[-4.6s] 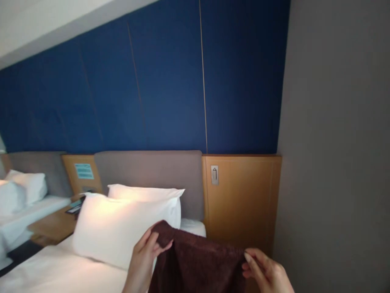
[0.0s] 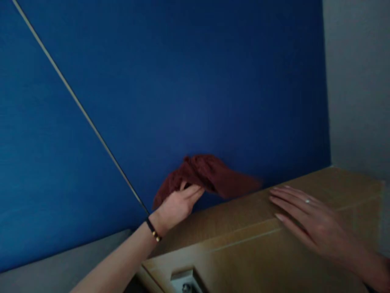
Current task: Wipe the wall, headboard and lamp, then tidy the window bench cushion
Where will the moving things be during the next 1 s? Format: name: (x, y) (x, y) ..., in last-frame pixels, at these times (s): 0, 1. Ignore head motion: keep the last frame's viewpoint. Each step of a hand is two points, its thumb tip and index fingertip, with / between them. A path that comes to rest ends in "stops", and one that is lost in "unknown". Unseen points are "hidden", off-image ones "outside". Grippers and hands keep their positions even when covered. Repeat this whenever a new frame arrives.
dark maroon cleaning cloth: (204, 177) (304, 158)
left hand: (193, 193)/(204, 189) (310, 142)/(304, 145)
right hand: (282, 216)/(269, 199) (338, 195)/(321, 189)

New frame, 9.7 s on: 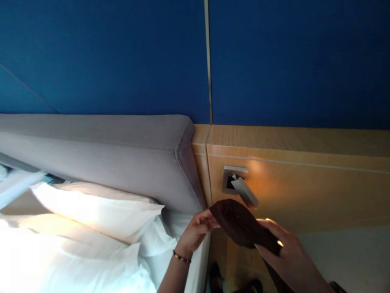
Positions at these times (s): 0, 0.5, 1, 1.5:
dark maroon cleaning cloth: (243, 225) (255, 227) (243, 205) (248, 194)
silver fold-out reading lamp: (242, 188) (242, 188) (237, 176) hidden
left hand: (215, 228)/(219, 213) (221, 199)/(221, 194) (226, 195)/(231, 188) (227, 185)/(231, 179)
right hand: (260, 242)/(252, 228) (266, 222)/(258, 209) (252, 206)/(244, 197) (257, 196)/(248, 185)

